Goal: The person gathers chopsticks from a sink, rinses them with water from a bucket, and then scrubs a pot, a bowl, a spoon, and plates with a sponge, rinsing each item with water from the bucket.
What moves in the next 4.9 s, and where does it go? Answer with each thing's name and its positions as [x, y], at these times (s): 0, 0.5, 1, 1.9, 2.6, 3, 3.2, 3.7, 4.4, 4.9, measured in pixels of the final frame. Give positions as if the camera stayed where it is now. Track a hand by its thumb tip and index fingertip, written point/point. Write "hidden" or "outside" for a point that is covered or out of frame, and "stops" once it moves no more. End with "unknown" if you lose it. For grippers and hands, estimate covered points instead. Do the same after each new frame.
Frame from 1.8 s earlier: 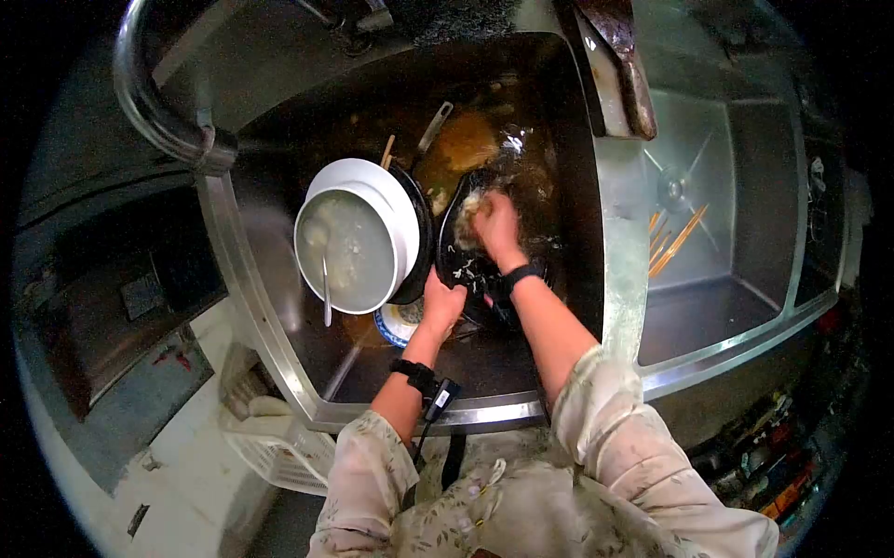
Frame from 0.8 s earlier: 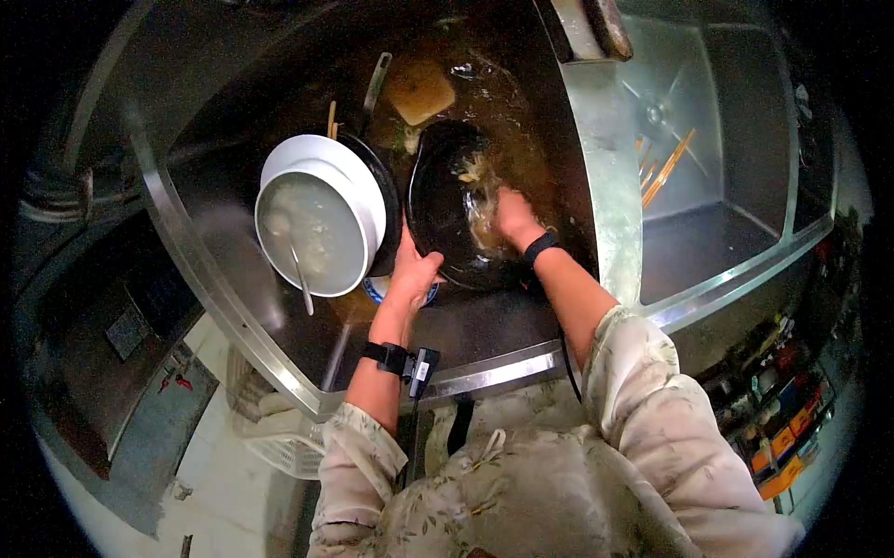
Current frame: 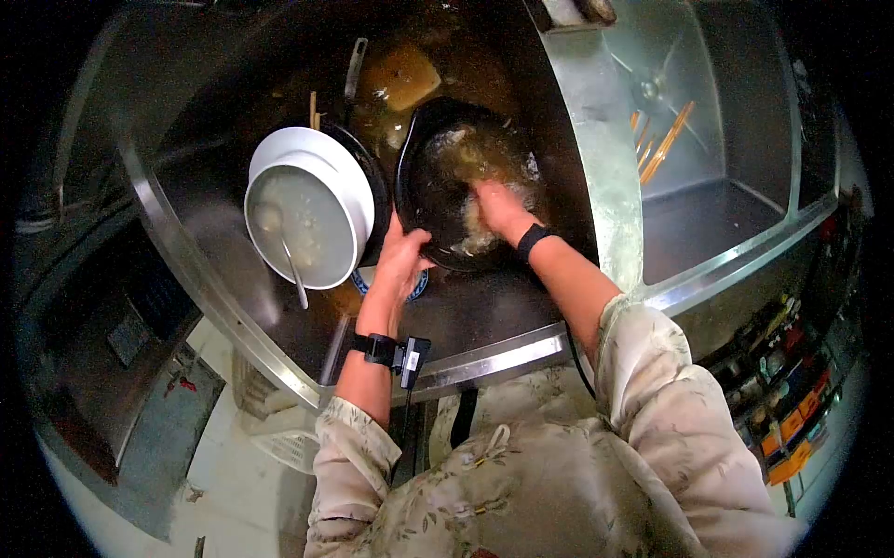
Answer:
black clay pot: [461, 186] [453, 186] [452, 181] [451, 185] [447, 184] [454, 183] [453, 180] [472, 212] [519, 397] [312, 376]
beige dishcloth: [478, 220] [423, 137] [462, 116] [482, 199] [409, 154] [475, 228] [452, 259] hidden hidden hidden
left hand: [430, 229]/[413, 199] [395, 197]/[425, 202] [391, 205]/[416, 199] [393, 201]/[402, 203] [386, 201]/[420, 190] [406, 194]/[404, 194] [419, 186]/[400, 181] [484, 263]/[495, 176] [499, 433]/[471, 404] [289, 435]/[283, 382]
right hand: [479, 208]/[476, 193] [430, 126]/[431, 124] [449, 118]/[465, 111] [499, 197]/[499, 190] [407, 155]/[401, 157] [477, 262]/[470, 233] [455, 276]/[450, 236] [499, 261]/[508, 241] [600, 429]/[651, 357] [478, 156]/[488, 124]

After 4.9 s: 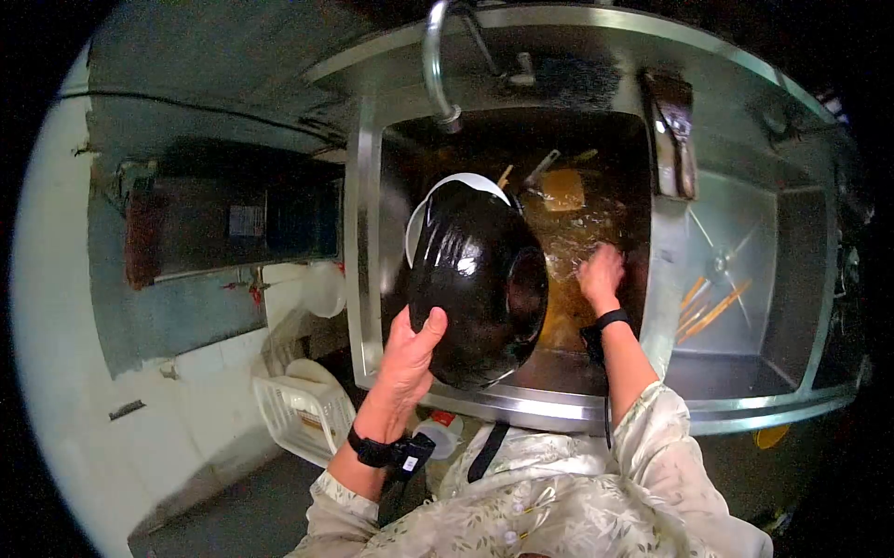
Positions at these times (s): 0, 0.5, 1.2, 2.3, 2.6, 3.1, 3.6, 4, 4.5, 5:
black clay pot: [478, 286] [444, 291] [479, 290] [458, 256] [442, 270] [430, 281] [502, 328] [813, 424] [797, 332] [768, 276]
beige dishcloth: hidden [562, 268] hidden [554, 275] [534, 283] [489, 300] hidden hidden hidden hidden
left hand: [441, 306]/[446, 287] [441, 297]/[446, 278] [444, 294]/[447, 262] [372, 245]/[411, 226] [353, 272]/[387, 249] [363, 289]/[393, 266] [412, 335]/[434, 306] [754, 472]/[772, 440] [744, 352]/[752, 343] [728, 350]/[744, 330]
right hand: [588, 261]/[602, 243] [584, 230]/[574, 226] [559, 237]/[545, 225] [556, 281]/[576, 242] [590, 267]/[603, 253] [467, 294]/[453, 265] [565, 283]/[569, 258] [808, 398]/[778, 346] [780, 346]/[771, 331] [740, 319]/[747, 311]

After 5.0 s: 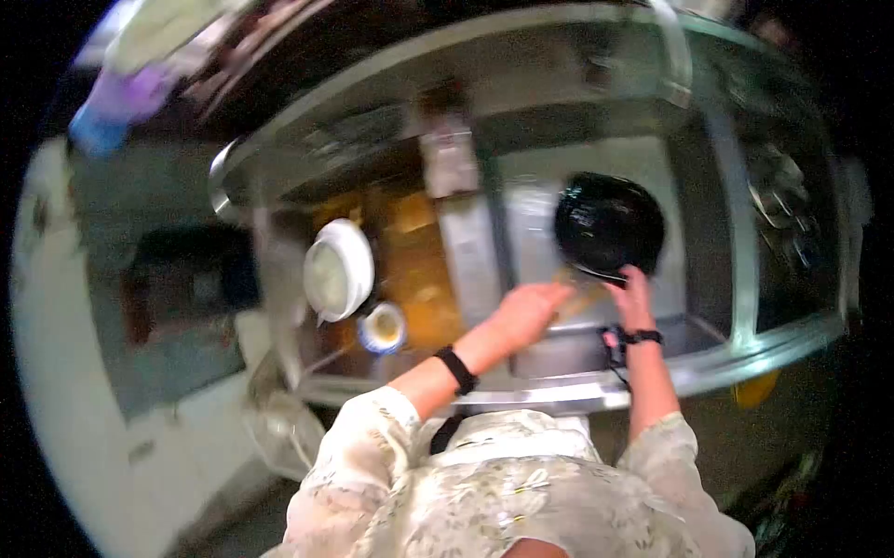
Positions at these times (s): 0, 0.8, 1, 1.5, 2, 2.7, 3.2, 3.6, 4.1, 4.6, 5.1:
black clay pot: [609, 227] [631, 239] stops
clear plastic bucket with red label: [283, 336] [283, 336] [283, 336] [283, 336] [283, 336] [283, 336] [283, 336] [282, 343] [284, 367] [243, 419] [237, 412]
red tap handle: [224, 345] [224, 345] [224, 345] [224, 345] [224, 345] [218, 359] [205, 358] stops
left hand: [554, 317]/[569, 292] [395, 441]/[393, 420] [372, 461]/[367, 444] [315, 453]/[317, 442] [250, 419]/[255, 412] [223, 356]/[227, 354] [271, 365]/[275, 361] [293, 358]/[294, 353] [281, 388]/[285, 382] [228, 444]/[231, 433] [200, 435]/[208, 427]
right hand: [612, 281]/[621, 270] [612, 260]/[612, 251] [544, 316]/[546, 292] [373, 429]/[347, 416] [325, 431]/[294, 408] [331, 424]/[310, 391] [334, 422]/[322, 391] [336, 425]/[326, 395] [327, 423]/[313, 393] [326, 420]/[303, 398] [437, 437]/[425, 420]

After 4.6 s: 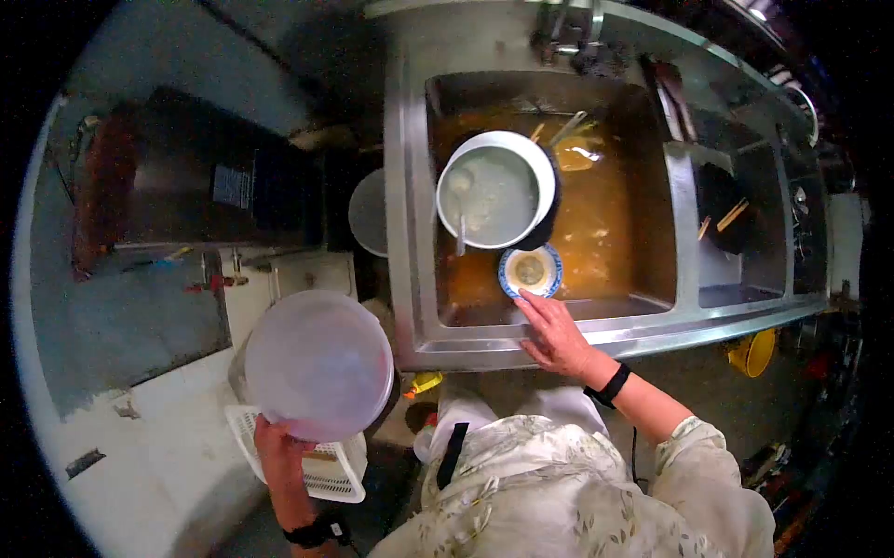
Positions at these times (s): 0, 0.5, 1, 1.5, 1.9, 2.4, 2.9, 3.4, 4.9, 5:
clear plastic bucket with red label: [320, 365] [457, 300] [536, 195] [459, 202] [459, 250] [511, 278] [551, 263] [616, 210] [309, 295] [313, 290]
left hand: [282, 418]/[281, 395] [391, 342]/[382, 330] [544, 120]/[520, 155] [456, 104]/[425, 147] [428, 161]/[409, 200] [514, 187]/[481, 222] [580, 206]/[552, 218] [664, 207]/[629, 180] [315, 312]/[316, 312] [334, 307]/[327, 307]
right hand: [531, 342]/[522, 298] [692, 323]/[708, 290] [723, 332]/[739, 304] [716, 316]/[730, 289] [703, 289]/[718, 264] [697, 281]/[706, 260] [701, 281]/[711, 259] [701, 281]/[715, 254] [633, 288]/[646, 268] [629, 290]/[642, 269]

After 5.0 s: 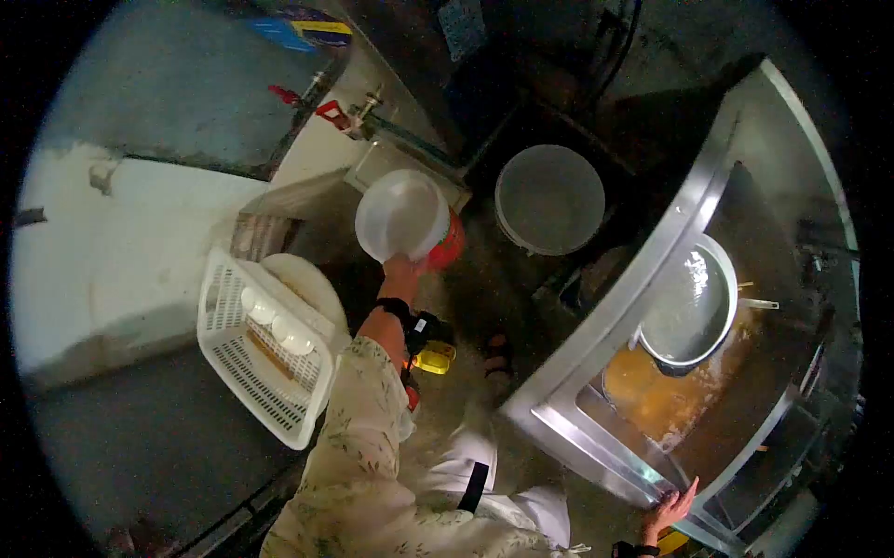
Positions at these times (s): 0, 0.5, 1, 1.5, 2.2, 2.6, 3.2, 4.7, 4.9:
clear plastic bucket with red label: [408, 220] [412, 197] [428, 202] stops
metal spoon: [646, 328] [646, 328] [646, 328] [646, 328] [662, 325] [724, 384] [743, 405] [762, 383] [754, 385]
steel wool scourer: [830, 292] [830, 292] [830, 292] [830, 292] [830, 292] [830, 292] [830, 292] [819, 307] [750, 359]
left hand: [421, 259]/[411, 250] [429, 239]/[429, 230] [531, 223]/[501, 181] [669, 424]/[671, 388] [663, 340]/[656, 336] [710, 430]/[706, 432] [725, 439]/[724, 444] [749, 417]/[749, 411] [743, 413]/[744, 410]
right hand: [679, 487]/[698, 475] [686, 483]/[701, 472] [690, 480]/[701, 468] [735, 327]/[742, 318] [735, 336]/[746, 328] [738, 385]/[730, 367] [736, 399]/[731, 396] [819, 326]/[831, 316] [753, 367]/[764, 360]

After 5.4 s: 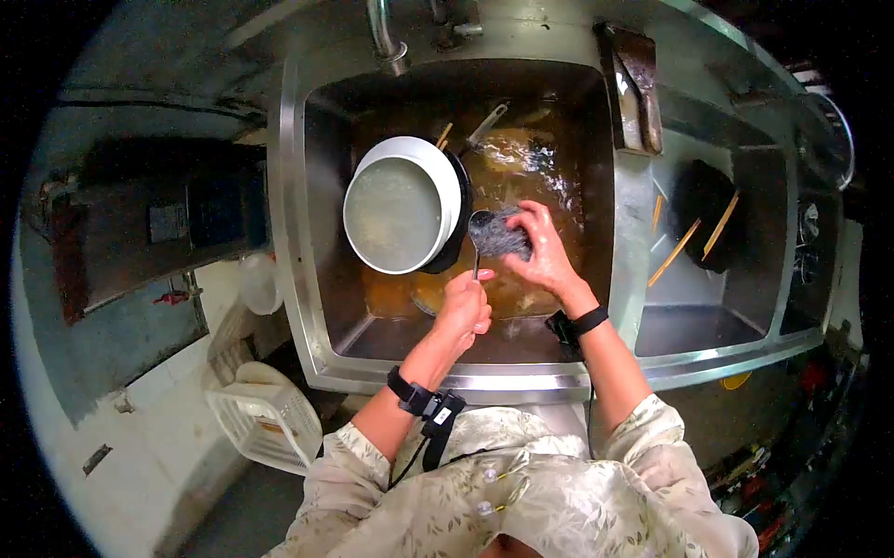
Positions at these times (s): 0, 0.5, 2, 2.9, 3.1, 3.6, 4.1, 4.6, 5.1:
metal spoon: [478, 251] [498, 286] [471, 313] [523, 323] [542, 309] [682, 246] hidden hidden hidden
steel wool scourer: [500, 234] [513, 242] [483, 258] [542, 284] [556, 284] [531, 283] [494, 238] [405, 201] [369, 193]
left hand: [479, 274]/[489, 271] [487, 295]/[501, 293] [460, 320]/[469, 328] [478, 335]/[470, 341] [486, 336]/[483, 344] [663, 276]/[663, 241] [383, 252]/[373, 260] [377, 264]/[369, 255] [357, 253]/[349, 249]
right hand: [508, 246]/[516, 221] [512, 254]/[519, 205] [491, 263]/[495, 236] [548, 257]/[534, 245] [570, 245]/[553, 253] [545, 271]/[542, 252] [500, 229]/[510, 210] [410, 219]/[404, 172] [369, 207]/[359, 182]

